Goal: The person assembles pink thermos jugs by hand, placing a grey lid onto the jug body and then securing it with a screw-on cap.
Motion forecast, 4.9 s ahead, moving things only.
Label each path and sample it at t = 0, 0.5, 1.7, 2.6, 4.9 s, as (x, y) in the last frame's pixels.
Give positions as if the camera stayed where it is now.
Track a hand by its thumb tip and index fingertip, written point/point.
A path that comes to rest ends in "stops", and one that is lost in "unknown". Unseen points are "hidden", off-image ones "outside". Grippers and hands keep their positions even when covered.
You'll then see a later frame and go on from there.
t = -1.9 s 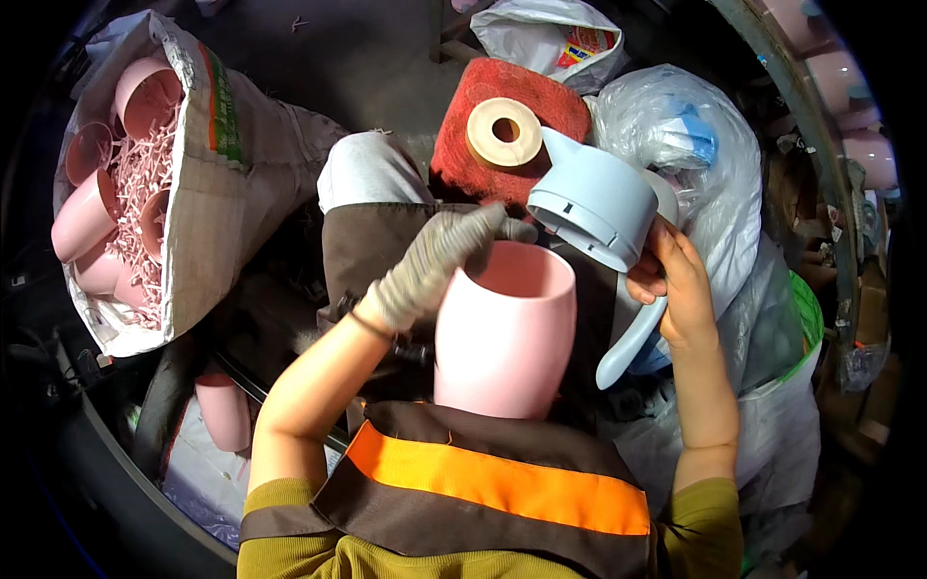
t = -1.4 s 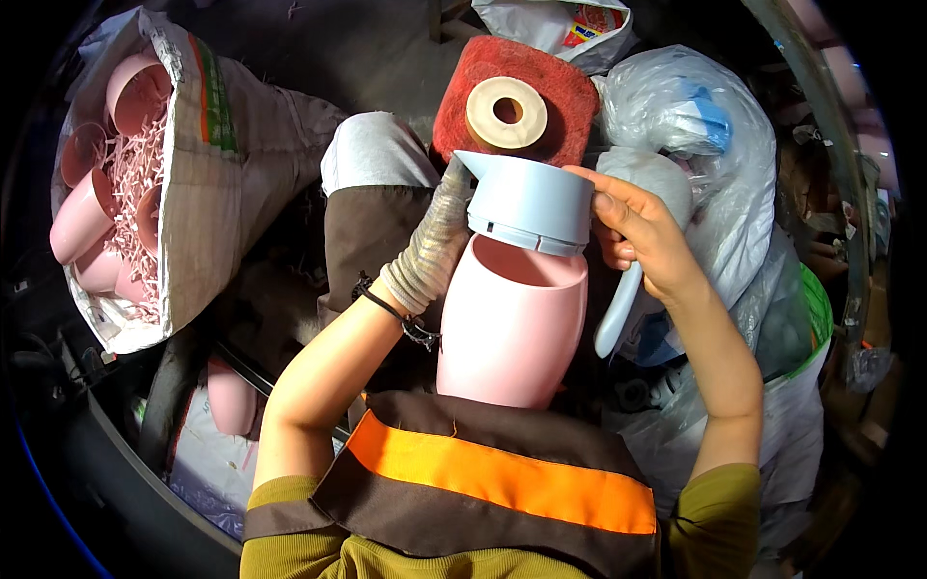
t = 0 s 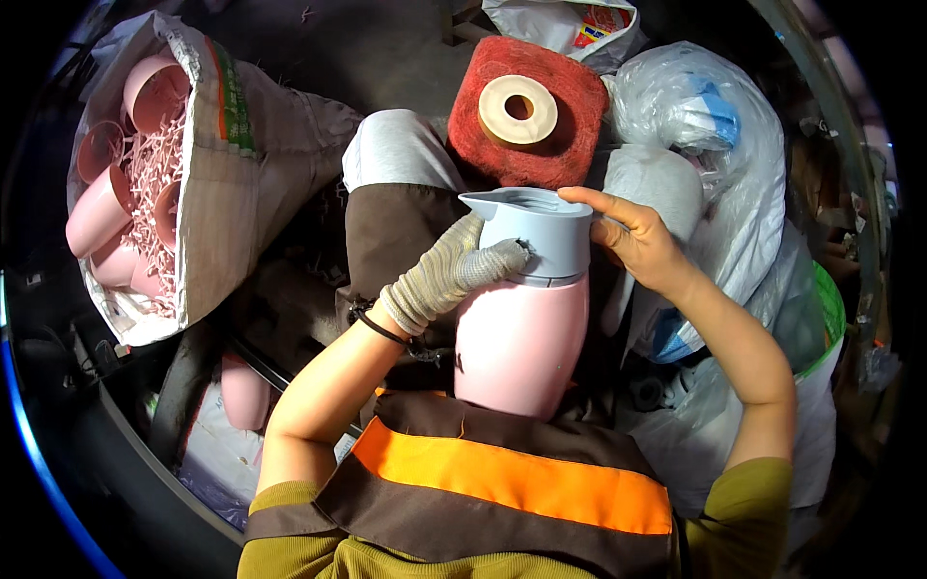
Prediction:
pink jug body: (520, 342) (573, 371) (686, 125) hidden hidden
grey lid with spout and handle: (533, 234) (532, 235) (708, 148) (596, 24) (596, 24)
cream cylindrical cap with hole: (517, 111) (517, 111) (502, 93) hidden (527, 108)
pink jug body: (245, 392) (245, 392) (245, 392) hidden (225, 408)
left hand: (526, 251)/(537, 214) (522, 253)/(536, 213) (512, 128)/(499, 63) unknown
right hand: (590, 233)/(561, 198) (577, 235)/(554, 197) (705, 237)/(708, 115) (692, 104)/(711, 35) outside

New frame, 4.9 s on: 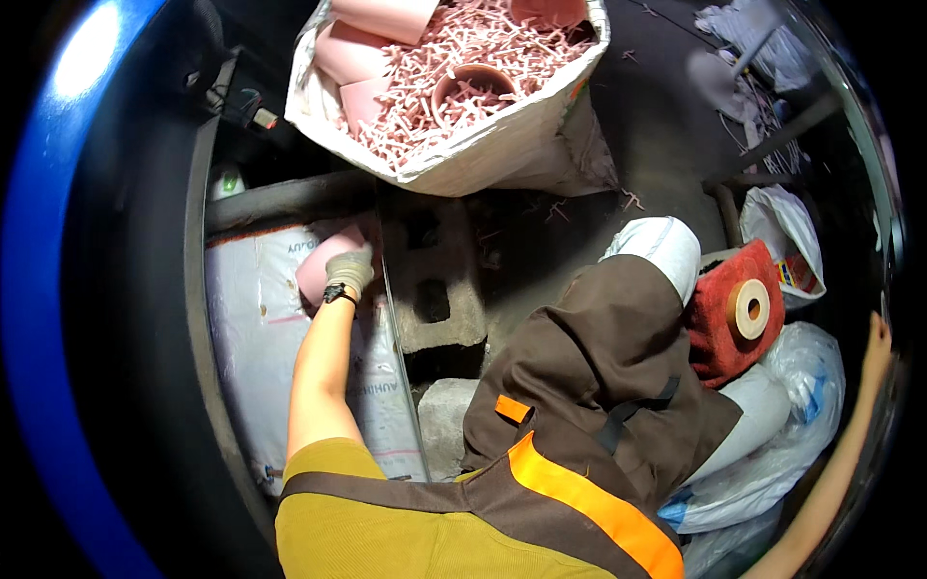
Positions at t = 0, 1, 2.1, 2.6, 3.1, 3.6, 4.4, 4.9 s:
pink jug body: (327, 265) (861, 414) hidden hidden (793, 505) (781, 522) hidden (820, 430)
grey lid with spout and handle: hidden hidden hidden hidden hidden hidden (673, 562) (668, 482)
left hand: (368, 264)/(365, 255) (772, 251)/(756, 265) (736, 298)/(709, 298) (761, 416)/(778, 399) (764, 343)/(736, 332) (738, 341)/(743, 340) (737, 375)/(733, 368) (712, 312)/(708, 331)
right hand: (870, 312)/(880, 294) (695, 335)/(686, 312) (761, 391)/(788, 290) (736, 433)/(801, 376) (666, 524)/(663, 516) (589, 507)/(587, 508) outside/(672, 565) (647, 515)/(677, 498)

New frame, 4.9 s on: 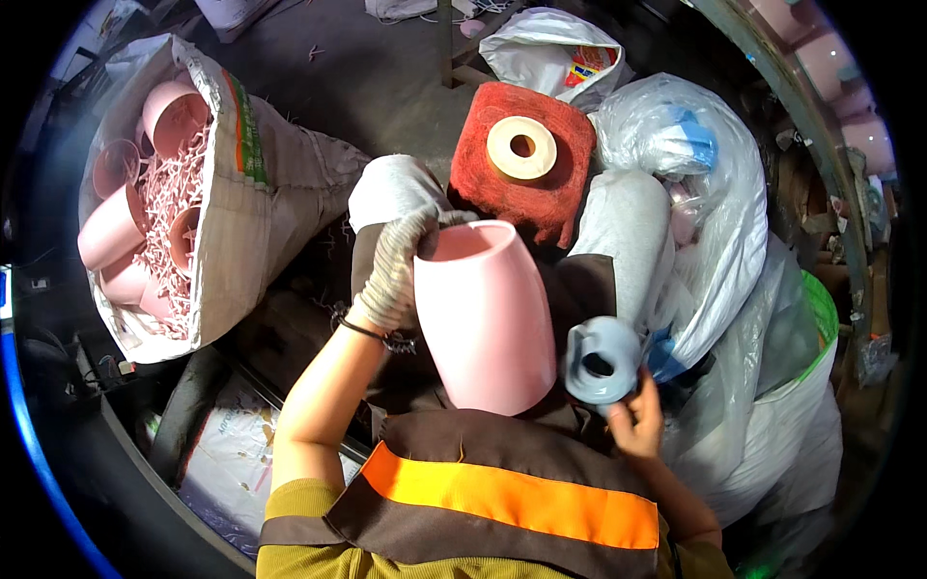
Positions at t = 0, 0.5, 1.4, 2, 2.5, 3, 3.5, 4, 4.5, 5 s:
pink jug body: (485, 318) (515, 343) (519, 347) (507, 338) (504, 326) (506, 328) (507, 344) (517, 347) (514, 352) (524, 356)
grey lid with spout and handle: (603, 362) (553, 221) (539, 245) (507, 240) (509, 245) (514, 247) (522, 248) (548, 252) (534, 253) (560, 252)
left hand: (435, 223)/(459, 236) (472, 196)/(537, 227) (513, 245)/(541, 231) (483, 251)/(511, 227) (483, 257)/(512, 241) (491, 258)/(520, 245) (495, 261)/(514, 242) (525, 268)/(536, 238) (506, 294)/(520, 245) (547, 280)/(547, 260)
right hand: (607, 408)/(632, 363) (621, 226)/(593, 202) (582, 245)/(576, 216) (541, 241)/(538, 214) (535, 294)/(527, 225) (543, 309)/(527, 233) (546, 312)/(533, 237) (575, 319)/(563, 249) (558, 315)/(545, 246) (587, 320)/(578, 238)

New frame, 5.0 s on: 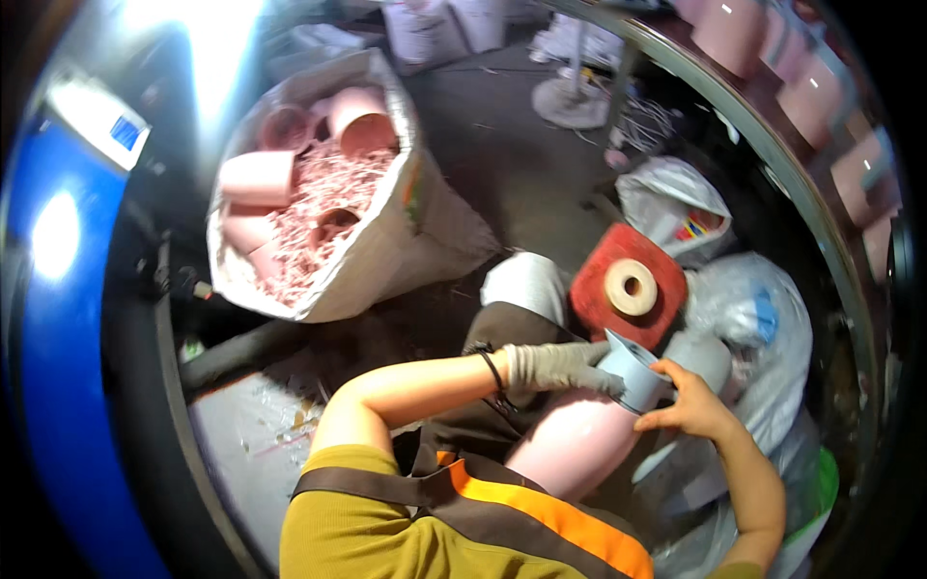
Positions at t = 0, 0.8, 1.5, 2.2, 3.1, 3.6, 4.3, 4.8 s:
cream cylindrical cap with hole: (630, 287) (538, 216) (831, 146) (775, 174) (626, 294) (629, 291) (623, 288) (623, 288)
pink jug body: (575, 444) (649, 282) (649, 285) (649, 285) (846, 171) (818, 111) (827, 118) (827, 118)
grey lid with spout and handle: (634, 373) (690, 246) (687, 245) (688, 247) hidden hidden hidden hidden
left hand: (619, 390)/(621, 378) (550, 233)/(528, 190) (813, 218)/(831, 137) (769, 207)/(777, 131) (626, 318)/(638, 275) (630, 317)/(634, 276) (560, 295)/(565, 277) (483, 353)/(481, 339)
right hand: (634, 430)/(648, 369) (681, 301)/(706, 250) (733, 308)/(769, 260) (692, 312)/(716, 278) unknown

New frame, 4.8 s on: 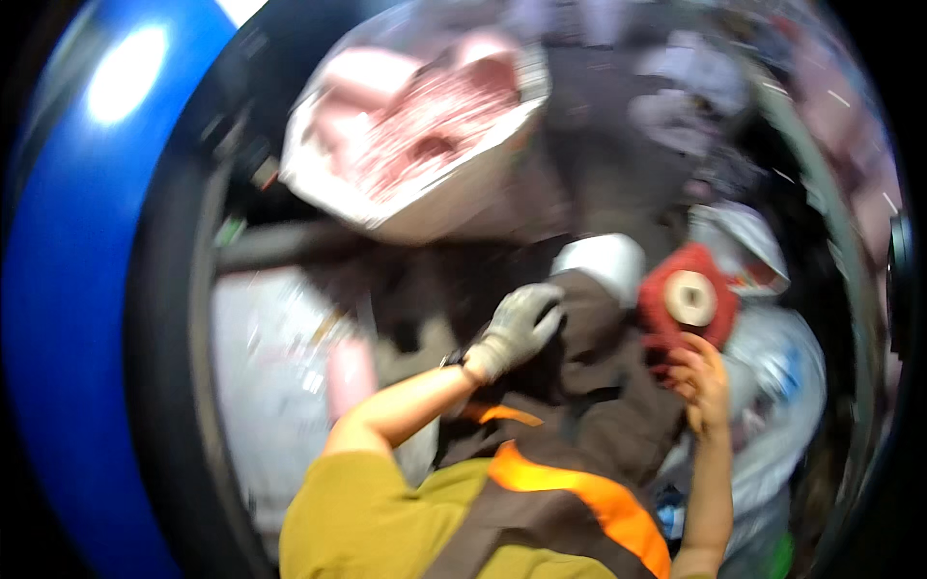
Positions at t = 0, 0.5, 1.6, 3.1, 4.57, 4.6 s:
pink jug body: (350, 376) (350, 376) (579, 343) (614, 409) (607, 404) (605, 403)
left hand: (552, 313)/(554, 298) (338, 341)/(326, 332) (614, 327)/(589, 290) (667, 398)/(673, 391) (660, 383)/(666, 383) (658, 381)/(663, 380)
right hand: (694, 357)/(687, 340) (668, 365)/(662, 357) (680, 339)/(693, 310) unknown

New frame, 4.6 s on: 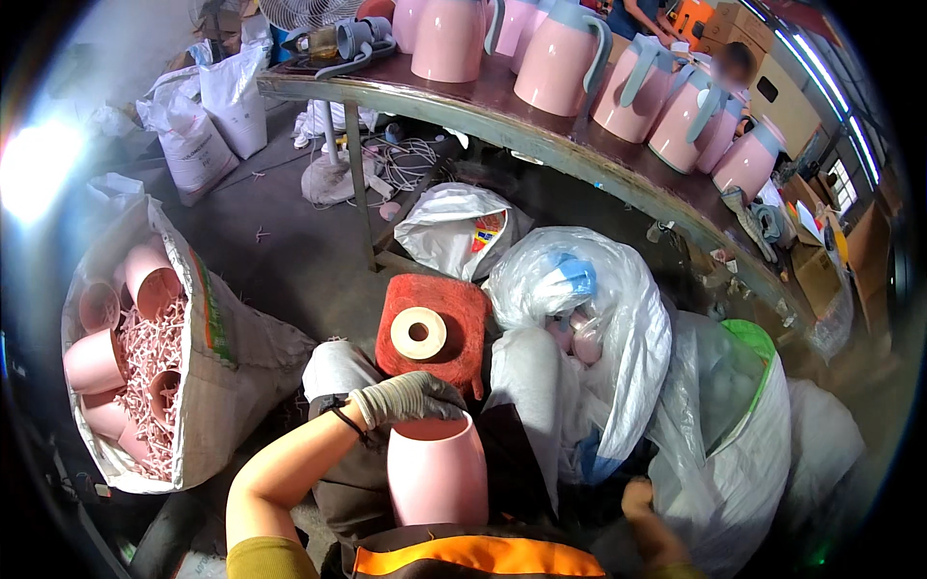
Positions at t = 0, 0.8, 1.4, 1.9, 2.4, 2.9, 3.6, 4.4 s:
pink jug body: (436, 470) (452, 481) (417, 479) (433, 474) (432, 476) (412, 473) (433, 463) (431, 470)
grey lid with spout and handle: hidden (536, 422) (449, 387) (492, 388) (517, 369) (440, 380) (437, 383) (433, 399)
left hand: (453, 421)/(460, 411) (474, 429)/(496, 385) (418, 422)/(431, 404) (430, 441)/(445, 427) (419, 440)/(429, 407) (380, 411)/(416, 397) (376, 383)/(423, 385) (392, 402)/(427, 391)
right hand: (632, 483)/(636, 479) (516, 418)/(508, 397) (471, 439)/(457, 405) (540, 414)/(541, 391) (571, 377)/(564, 368) (491, 364)/(482, 365) (482, 364)/(477, 364) (478, 382)/(478, 373)

